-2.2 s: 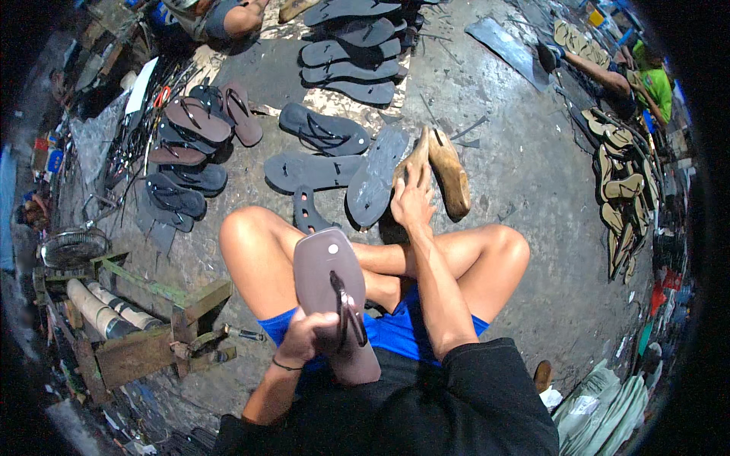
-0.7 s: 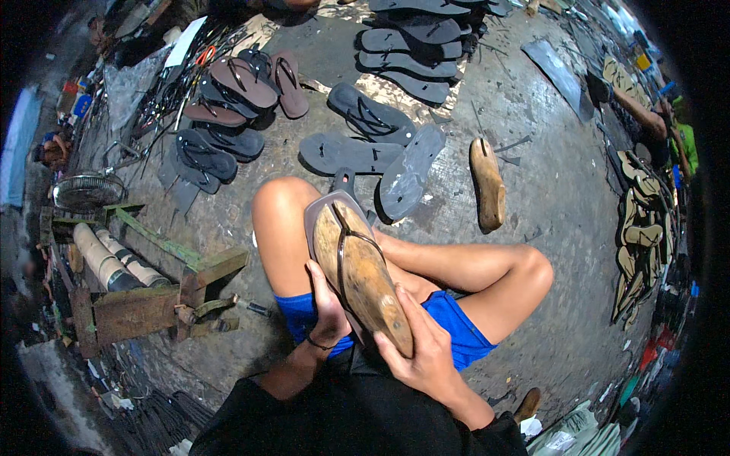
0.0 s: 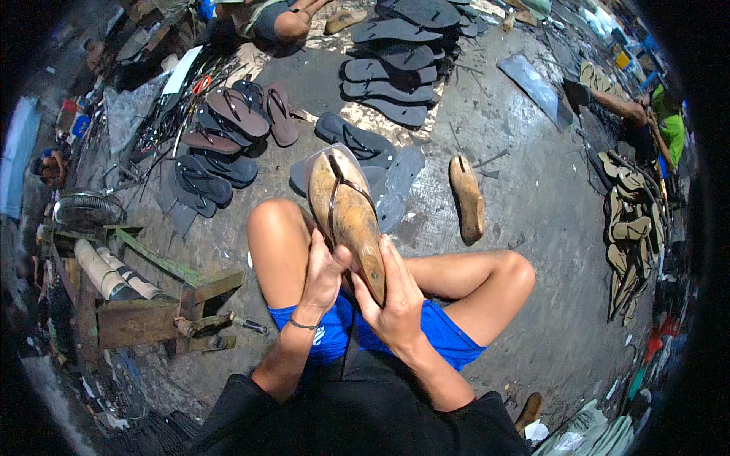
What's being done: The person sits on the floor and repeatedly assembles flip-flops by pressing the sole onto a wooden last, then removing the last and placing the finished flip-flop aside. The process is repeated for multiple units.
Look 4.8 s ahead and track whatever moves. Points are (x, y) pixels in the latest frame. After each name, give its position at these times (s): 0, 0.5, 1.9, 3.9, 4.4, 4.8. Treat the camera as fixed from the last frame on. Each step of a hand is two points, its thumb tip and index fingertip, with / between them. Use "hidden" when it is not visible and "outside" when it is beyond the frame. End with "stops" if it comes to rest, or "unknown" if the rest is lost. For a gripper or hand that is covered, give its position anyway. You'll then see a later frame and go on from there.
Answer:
brown flip-flop: (340, 217) (349, 245) (412, 327) (363, 247) (306, 176) (211, 139)
wooden shoe last: (348, 222) (351, 248) (432, 348) (444, 193) stops
left hand: (342, 242)/(339, 217) (337, 264)/(344, 235) (386, 348)/(382, 359) (321, 221)/(377, 215) (297, 188)/(291, 171) (278, 174)/(242, 147)
right hand: (357, 283)/(386, 241) (363, 327)/(382, 275) (475, 365)/(441, 316) (435, 199)/(450, 172) (387, 197)/(397, 168) (394, 233)/(392, 198)

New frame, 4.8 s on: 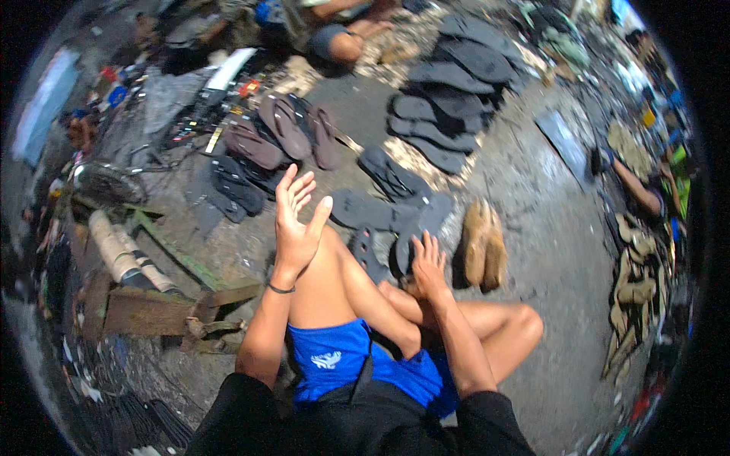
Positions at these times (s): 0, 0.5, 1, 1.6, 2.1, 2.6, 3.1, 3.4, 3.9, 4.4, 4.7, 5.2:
dark grey flip-flop: (420, 231) (411, 251) (374, 360) (368, 363) (362, 355) (382, 336) (345, 264) (345, 293) (347, 296) (368, 260) (360, 265) (336, 306)
wooden shoe last: (473, 243) (473, 243) (473, 243) (473, 243) (473, 243) (459, 238) (405, 345) (388, 330) (393, 335) (404, 317) (400, 318) (355, 306)
left hand: (325, 199)/(294, 165) (390, 276)/(414, 243) (370, 366)/(391, 331) (372, 366)/(388, 335) (365, 360)/(370, 338) (397, 360)/(411, 342) (347, 274)/(372, 269) (331, 294)/(369, 286) (327, 297)/(371, 289) (353, 309)/(354, 303) (307, 280)/(352, 262) (300, 298)/(357, 286)
right hand: (416, 272)/(420, 238) (446, 286)/(448, 270) (406, 372)/(407, 329) (400, 372)/(402, 343) (393, 360)/(392, 334) (463, 249)/(475, 240) (428, 386)/(434, 353) (402, 386)/(425, 346) (411, 389)/(433, 349) (419, 379)/(446, 337) (416, 382)/(442, 341) (371, 360)/(392, 325)

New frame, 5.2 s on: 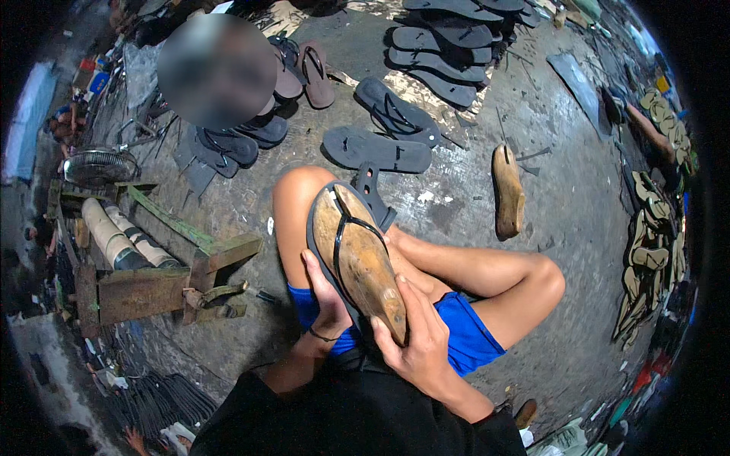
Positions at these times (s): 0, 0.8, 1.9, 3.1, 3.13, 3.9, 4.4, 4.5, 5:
dark grey flip-flop: (342, 256) (465, 206) (384, 193) (409, 299) (409, 299) (393, 233) (463, 306) (461, 307) (456, 310)
wooden shoe last: (359, 260) (509, 205) (392, 199) (385, 311) (384, 311) (410, 249) (471, 334) (470, 335) (465, 341)
left hand: (300, 251)/(363, 233) (320, 199)/(368, 174) (382, 198)/(387, 188) (338, 410)/(379, 299) (339, 410)/(379, 298) (439, 338)/(375, 219) (423, 344)/(423, 336) (415, 346)/(417, 336) (427, 339)/(414, 341)
right hand: (380, 320)/(404, 280) (498, 248)/(468, 227) (387, 293)/(433, 225) (422, 359)/(405, 367) (421, 361)/(403, 367) (403, 364)/(425, 276) (503, 354)/(476, 296) (498, 358)/(475, 299) (500, 367)/(474, 305)

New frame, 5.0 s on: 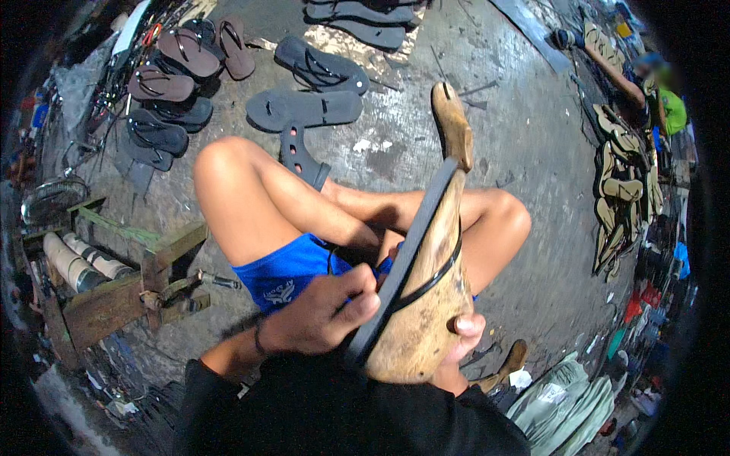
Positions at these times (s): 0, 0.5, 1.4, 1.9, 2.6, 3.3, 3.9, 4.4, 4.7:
dark grey flip-flop: (403, 262) (438, 262) (335, 144) (397, 162) (403, 153) (377, 81) (381, 71) (181, 32) (183, 63)
wooden shoe last: (424, 294) (454, 292) (426, 122) (416, 115) stops
left hand: (374, 299)/(363, 302) (366, 320)/(359, 324) (290, 108)/(354, 99) (398, 183)/(375, 138) (398, 177)/(382, 140) (377, 142)/(363, 125) (375, 127)/(378, 123) (183, 43)/(182, 49) (252, 65)/(239, 54)
right hand: (464, 321)/(426, 254) (481, 324)/(459, 262) (422, 144)/(443, 127) (434, 107)/(430, 98) (433, 97)/(432, 81) (395, 129)/(393, 121) (388, 125)/(390, 109) (373, 84)/(383, 81) (357, 90)/(368, 83)

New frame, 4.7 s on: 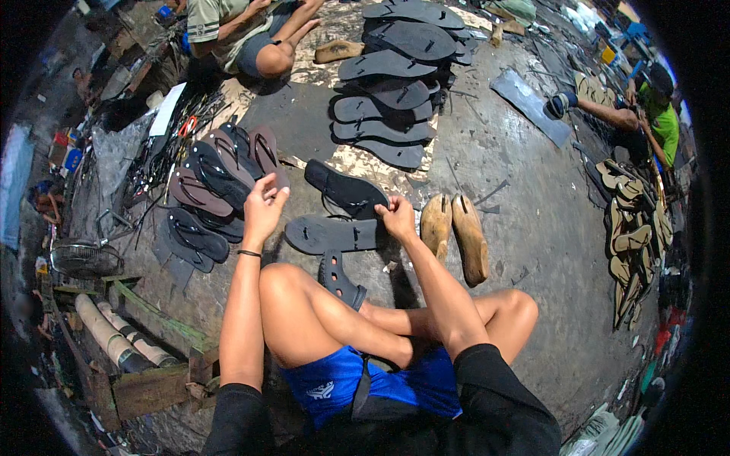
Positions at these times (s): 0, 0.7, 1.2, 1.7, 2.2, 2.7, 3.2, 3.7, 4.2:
dark grey flip-flop: (347, 189) (397, 381) (385, 384) (383, 377) (371, 368) (364, 379) (337, 335) (310, 355) (306, 333)
wooden shoe last: (469, 238) (469, 238) (469, 238) (469, 238) (469, 238) (461, 228) (366, 358) (343, 345) (340, 305)
left hand: (287, 192)/(273, 178) (372, 382)/(391, 347) (376, 393)/(390, 356) (369, 391)/(382, 367) (354, 361)/(348, 330) (359, 357)/(381, 328) (304, 313)/(358, 292) (302, 333)/(366, 314) (314, 313)/(346, 291)
right hand: (381, 211)/(390, 203) (419, 392)/(400, 361) (415, 405)/(405, 370) (405, 396)/(402, 369) (440, 261)/(462, 226) (470, 243)/(464, 240) (388, 408)/(405, 369) (365, 395)/(376, 360) (359, 361)/(374, 328)

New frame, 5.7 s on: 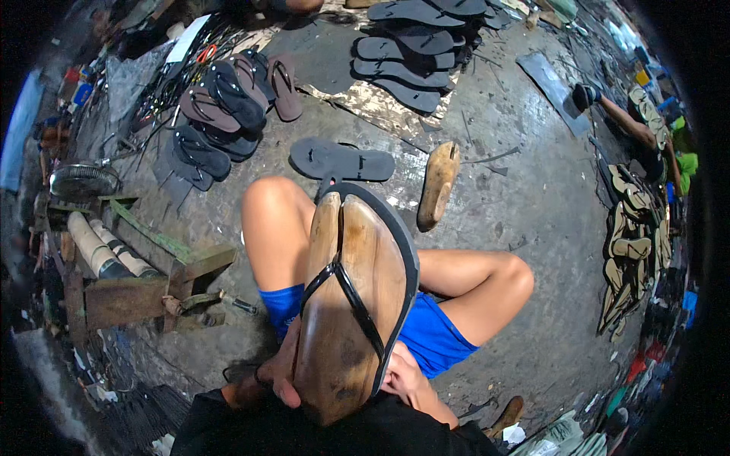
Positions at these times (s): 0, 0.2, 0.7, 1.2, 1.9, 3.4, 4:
dark grey flip-flop: (365, 291) (344, 245) (414, 232) (415, 314) (423, 237) (391, 210) (400, 190)
wooden shoe last: (346, 306) (335, 255) (421, 281) (439, 338) (442, 295) (463, 213) (463, 213)
left hand: (327, 368)/(328, 301) (342, 334)/(318, 241) (393, 294)/(371, 248) (381, 344)/(379, 358) (365, 300)/(370, 257) (356, 163)/(420, 166) (389, 214)/(392, 198)
right hand: (384, 351)/(359, 345) (379, 333)/(381, 285) (417, 337)/(403, 268) (454, 374)/(438, 321) (410, 319)/(429, 249) (456, 178)/(468, 161) (432, 153)/(436, 134)

